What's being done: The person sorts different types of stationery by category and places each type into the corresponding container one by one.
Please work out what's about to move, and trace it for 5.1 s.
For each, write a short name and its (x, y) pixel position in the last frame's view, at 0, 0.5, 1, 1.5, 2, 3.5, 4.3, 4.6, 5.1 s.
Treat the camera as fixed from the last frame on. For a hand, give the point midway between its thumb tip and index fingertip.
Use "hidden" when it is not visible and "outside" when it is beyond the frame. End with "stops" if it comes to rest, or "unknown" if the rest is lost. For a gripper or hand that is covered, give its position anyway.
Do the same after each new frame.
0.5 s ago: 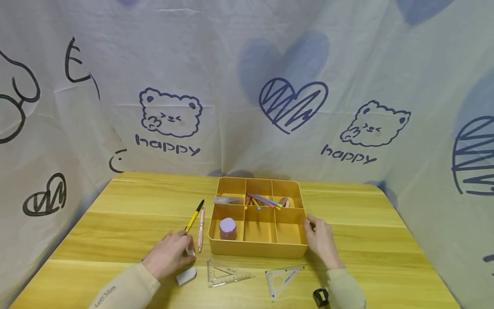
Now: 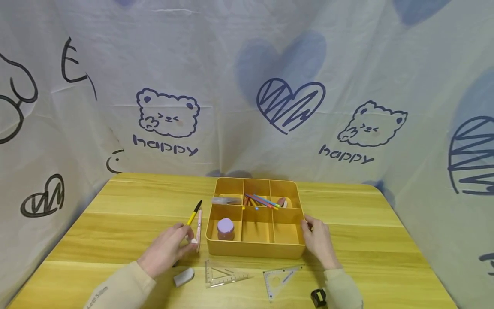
small white eraser: (194, 242) (201, 224) (221, 205) (248, 188) (272, 182) hidden hidden hidden hidden
left hand: (197, 240) (204, 223) (224, 203) (251, 187) (273, 182) (271, 192) unknown

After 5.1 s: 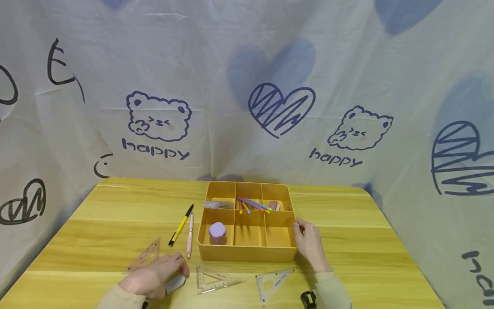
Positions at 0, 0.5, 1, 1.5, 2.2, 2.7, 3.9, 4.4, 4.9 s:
light grey oval eraser: (175, 283) (176, 282) (176, 283) (177, 282) (183, 278) (191, 272) (225, 212) (252, 190) (267, 188)
left hand: (175, 277) (178, 277) (177, 277) (180, 277) (189, 274) (197, 266) (228, 211) (253, 191) (265, 190)

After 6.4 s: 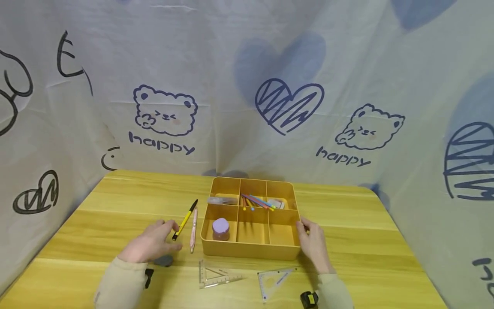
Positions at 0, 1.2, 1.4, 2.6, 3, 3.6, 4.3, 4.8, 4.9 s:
dark grey oval eraser: (163, 261) (169, 259) (169, 259) (178, 241) (190, 218) (223, 193) (263, 182) (274, 185) (275, 186)
left hand: (185, 233) (174, 253) (174, 254) (187, 239) (199, 214) (231, 192) (265, 183) (274, 188) (275, 189)

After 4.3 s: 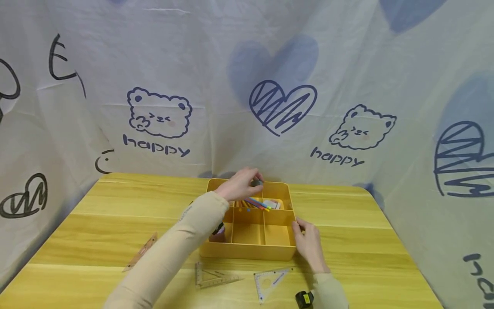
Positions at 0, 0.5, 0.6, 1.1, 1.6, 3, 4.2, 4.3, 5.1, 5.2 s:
dark grey oval eraser: (258, 183) (269, 185) (270, 187) (274, 204) stops
yellow pen with black cap: hidden hidden hidden hidden hidden (179, 219) (176, 197) (176, 193) (206, 179) (214, 188)
left hand: (260, 184) (269, 188) (270, 190) (254, 183) (180, 209) (177, 229) (177, 211) (177, 208) (198, 195) (201, 197)

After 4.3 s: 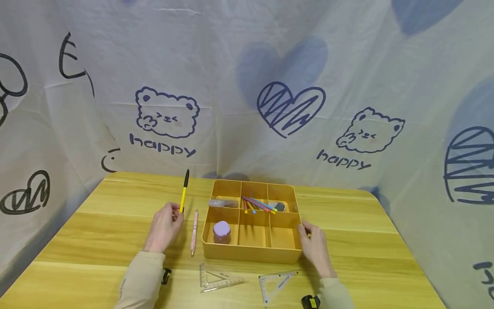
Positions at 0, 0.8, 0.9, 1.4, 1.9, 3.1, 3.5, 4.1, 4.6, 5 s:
yellow pen with black cap: (184, 194) (218, 181) (227, 191) (237, 218) (234, 225) (241, 236) (245, 234) (247, 239) (252, 237) (252, 237)
left hand: (182, 208) (205, 196) (207, 198) (222, 219) (228, 222) (241, 235) (242, 238) (242, 241) (238, 234) (200, 213)

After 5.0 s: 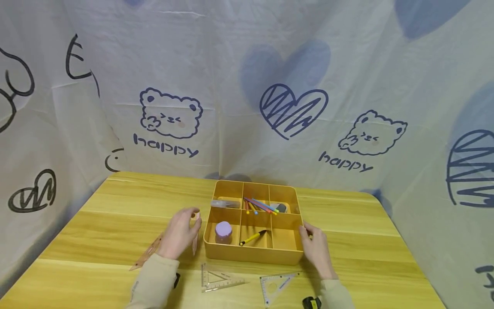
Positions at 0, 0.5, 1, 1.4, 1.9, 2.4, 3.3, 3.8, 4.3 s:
pink pen: (195, 238) (196, 232) (195, 231) (195, 231) (194, 229) (193, 218) (187, 199) (189, 191) (200, 188)
left hand: (202, 213) (198, 229) (197, 235) (197, 236) (197, 231) (196, 224) (192, 205) (192, 198) (196, 196)

